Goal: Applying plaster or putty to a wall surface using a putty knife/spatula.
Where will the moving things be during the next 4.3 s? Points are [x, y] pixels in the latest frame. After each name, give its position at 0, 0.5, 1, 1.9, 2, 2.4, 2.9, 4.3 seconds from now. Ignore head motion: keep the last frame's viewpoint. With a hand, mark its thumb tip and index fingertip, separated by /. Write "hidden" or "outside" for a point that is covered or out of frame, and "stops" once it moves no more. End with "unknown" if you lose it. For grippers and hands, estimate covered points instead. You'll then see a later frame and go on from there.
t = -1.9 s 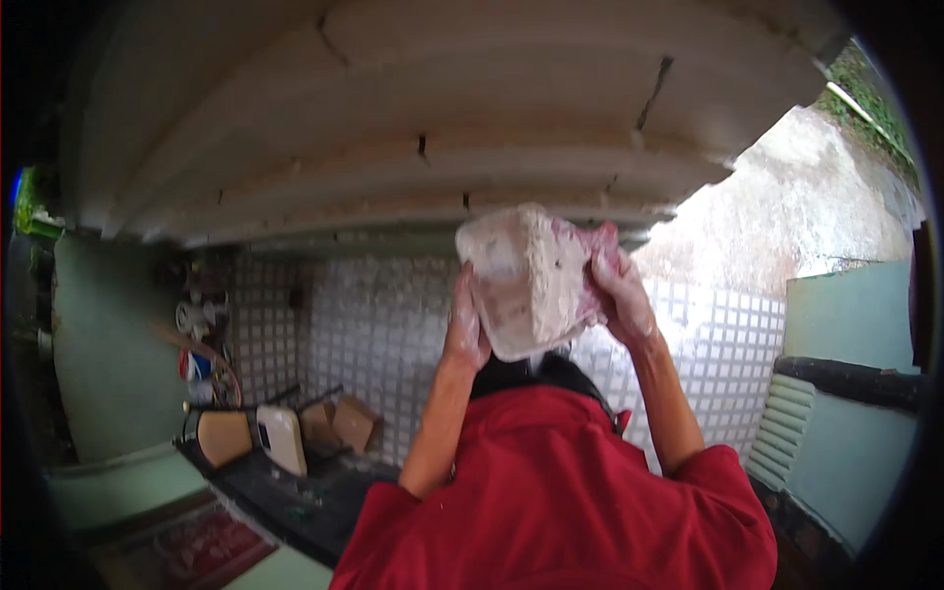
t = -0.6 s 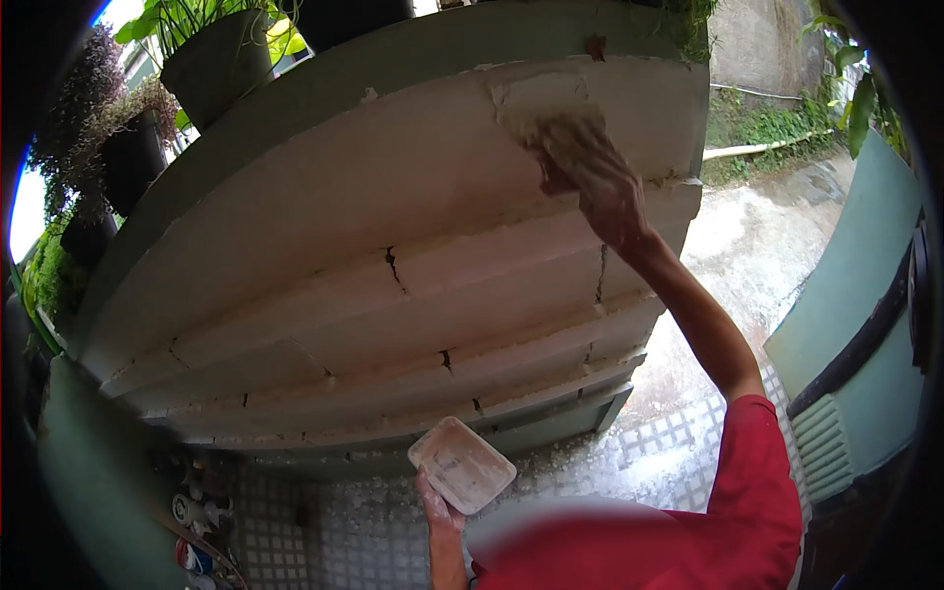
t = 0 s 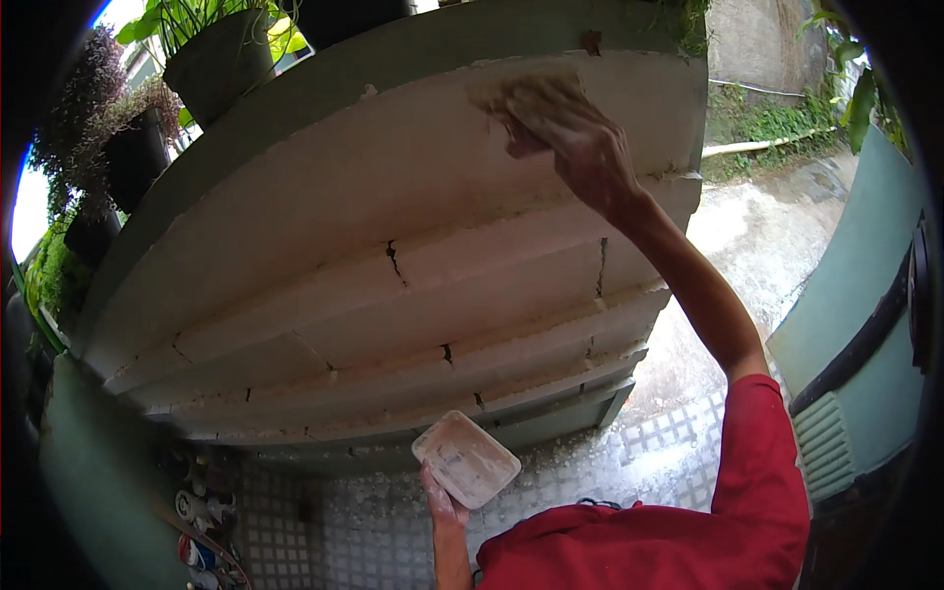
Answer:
white rectangular plastic tray: [466, 460] [456, 468] [462, 459] [454, 468] [452, 471] [449, 465] [439, 473] [466, 450]
red plastic putty spreader: [534, 114] [558, 103] [576, 163] [605, 115] [555, 115] [567, 116] [469, 158] [648, 140]
left hand: [421, 464]/[439, 446] [414, 472]/[431, 453] [420, 461]/[437, 442] [411, 471]/[427, 451] [407, 474]/[423, 454] [408, 468]/[424, 448] [396, 479]/[411, 458] [421, 454]/[437, 434]
right hand: [545, 132]/[514, 107] [573, 122]/[541, 99] [583, 174]/[561, 147] [607, 121]/[602, 105] [560, 131]/[551, 108] [574, 127]/[563, 103] [503, 176]/[476, 150] [650, 131]/[641, 134]

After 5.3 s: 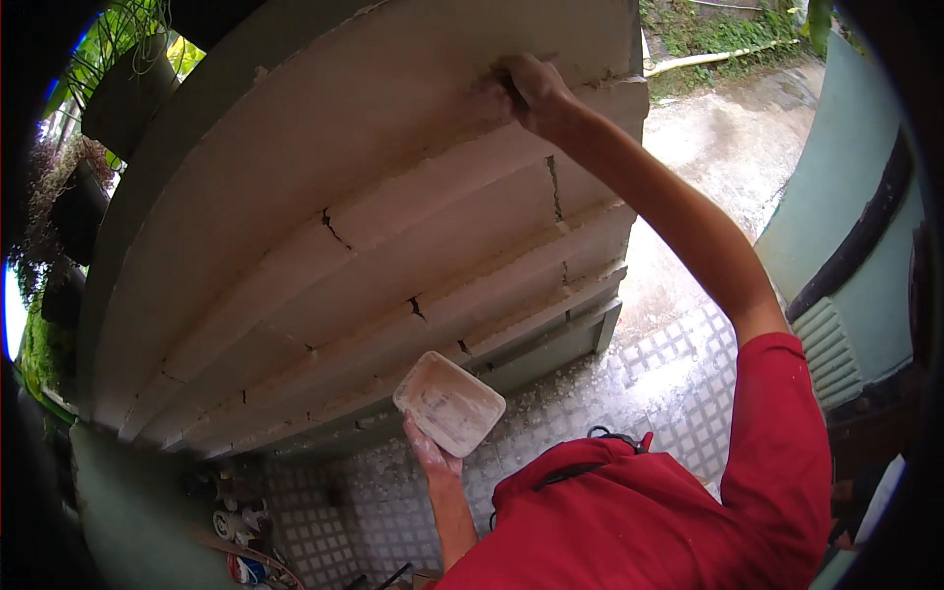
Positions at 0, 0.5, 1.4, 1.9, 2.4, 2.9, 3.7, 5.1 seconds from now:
white rectangular plastic tray: [450, 404] [447, 409] [443, 417] [445, 414] [443, 421] [436, 428] [436, 440] [441, 419]
red plastic putty spreader: [504, 86] [564, 63] [500, 68] [414, 105] [472, 143] [427, 65] [516, 57] [423, 71]
right hand: [491, 62]/[482, 74] [549, 64]/[553, 91] [507, 75]/[501, 67] [432, 127]/[418, 113] [480, 135]/[463, 146] [411, 36]/[396, 46] [503, 66]/[501, 72] [440, 90]/[417, 67]

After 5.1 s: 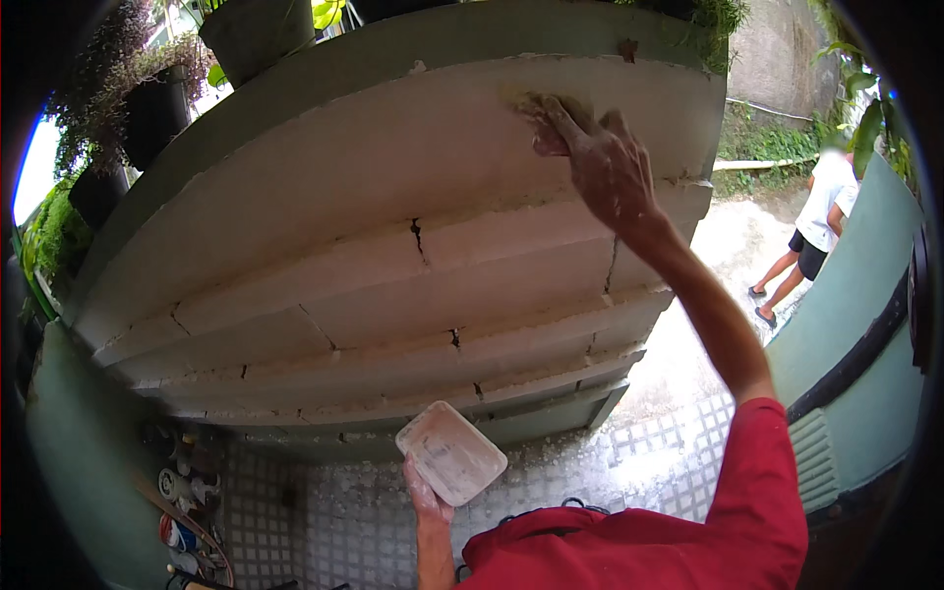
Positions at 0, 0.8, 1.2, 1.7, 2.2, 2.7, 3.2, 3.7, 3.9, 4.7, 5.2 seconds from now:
white rectangular plastic tray: [451, 453] [444, 446] [430, 443] [427, 441] [424, 435] [420, 445] [410, 453] [407, 458] [401, 458] [419, 459] [407, 464]
red plastic putty spreader: [552, 122] [541, 143] [654, 99] [545, 129] [465, 143] [469, 129] [462, 117] [447, 111] [480, 194] [522, 113] [600, 105]
left hand: [405, 456]/[423, 437] [399, 445]/[417, 427] [386, 443]/[404, 425] [382, 441]/[400, 422] [377, 436]/[396, 420] [375, 444]/[393, 430] [365, 454]/[383, 436] [361, 460]/[380, 442] [358, 459]/[377, 439] [369, 457]/[390, 438] unknown
right hand: [562, 146]/[547, 117] [565, 156]/[552, 121] [652, 113]/[646, 102] [556, 132]/[540, 113] [491, 156]/[474, 139] [500, 143]/[479, 104] [496, 137]/[471, 111] [470, 133]/[448, 112] [499, 185]/[478, 166] [530, 134]/[511, 114] [583, 120]/[587, 125]

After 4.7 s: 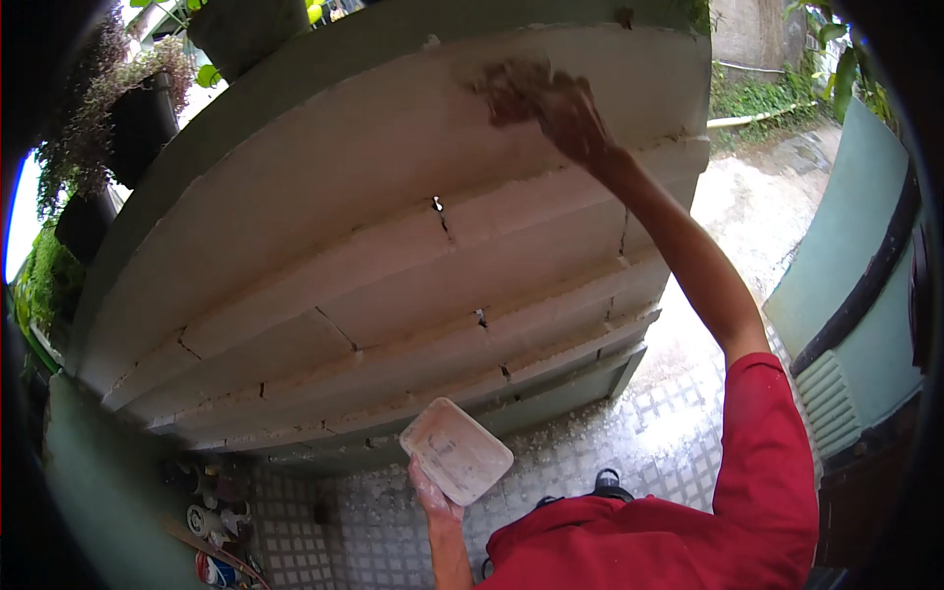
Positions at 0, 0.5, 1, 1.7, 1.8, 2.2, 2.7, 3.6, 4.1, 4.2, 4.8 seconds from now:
white rectangular plastic tray: [457, 451] [446, 459] [435, 466] [442, 460] [443, 460] [444, 458] [445, 455] [434, 476] [425, 475] [426, 475] [432, 471]
red plastic putty spreader: [515, 91] [586, 77] [535, 93] [556, 145] [558, 162] [512, 184] [491, 118] [534, 148] [504, 127] [454, 135] [432, 138]
right hand: [525, 110]/[504, 93] [572, 92]/[575, 97] [533, 102]/[518, 98] [568, 140]/[556, 152] [576, 159]/[562, 170] [506, 173]/[492, 175] [480, 100]/[464, 108] [533, 141]/[527, 161] [503, 156]/[506, 137] [465, 168]/[466, 147] [437, 179]/[440, 158]

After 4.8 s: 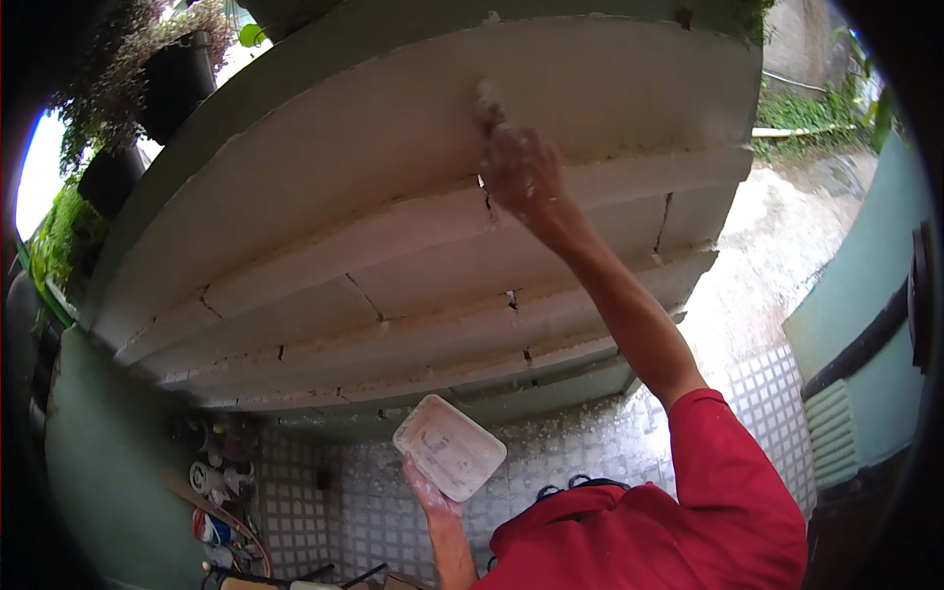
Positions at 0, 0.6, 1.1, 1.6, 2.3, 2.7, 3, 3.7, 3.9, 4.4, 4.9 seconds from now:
white rectangular plastic tray: [450, 447] [463, 458] [412, 451] [409, 452] [425, 446] [422, 441] [425, 445] [439, 440] [443, 437] [437, 461] [414, 468]
red plastic putty spreader: [490, 112] [457, 88] [461, 84] [482, 85] [494, 129] [548, 150] [542, 167] [508, 115] [512, 117] [507, 122] [598, 119]
left hand: [405, 457]/[420, 432] [418, 469]/[434, 443] [369, 451]/[389, 430] [362, 453]/[383, 432] [380, 446]/[400, 424] [375, 441]/[397, 419] [378, 443]/[401, 422] [392, 437]/[415, 418] [398, 434]/[420, 416] [389, 456]/[413, 433] [368, 470]/[389, 445]
right hand: [492, 154]/[497, 133] [488, 94]/[469, 66] [482, 108]/[470, 64] [506, 108]/[485, 68] [520, 149]/[498, 109] [559, 137]/[543, 152] [562, 165]/[548, 172] [500, 100]/[487, 107] [504, 99]/[486, 104] [492, 93]/[475, 102] [582, 136]/[585, 147]

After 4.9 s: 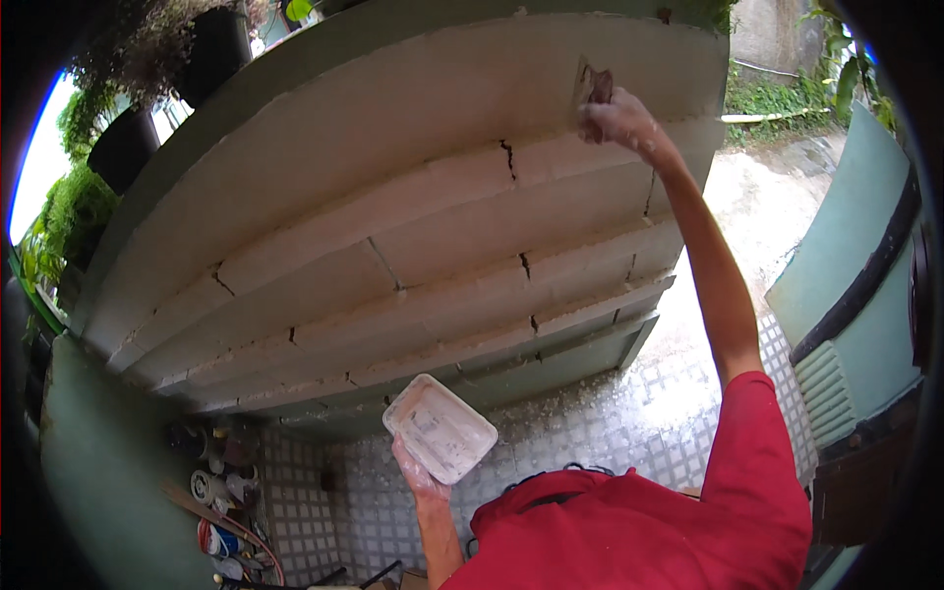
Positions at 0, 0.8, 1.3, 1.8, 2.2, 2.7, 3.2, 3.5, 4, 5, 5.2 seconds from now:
white rectangular plastic tray: [440, 429] [412, 431] [422, 418] [424, 428] [427, 415] [441, 405] [455, 395] [460, 400] [465, 400] [472, 391] [473, 387]
red plastic putty spreader: [592, 96] [478, 105] [467, 123] [449, 103] [424, 92] [474, 138] [489, 374] [492, 381] [488, 392] [493, 393] [498, 385]
left hand: [394, 435]/[412, 409] [368, 440]/[384, 413] [377, 422]/[396, 397] [379, 433]/[397, 407] [382, 422]/[399, 397] [395, 411]/[414, 391] [411, 397]/[435, 379] [416, 398]/[434, 384] [427, 396]/[438, 384] [435, 382]/[451, 376] [437, 378]/[451, 371]
right hand: [580, 109]/[581, 118] [493, 130]/[493, 116] [483, 141]/[481, 125] [473, 118]/[469, 98] [426, 114]/[433, 89] [480, 157]/[471, 152] [481, 372]/[491, 367] [479, 379]/[499, 376] [496, 393]/[491, 379] [495, 381]/[499, 378] [495, 374]/[500, 372]

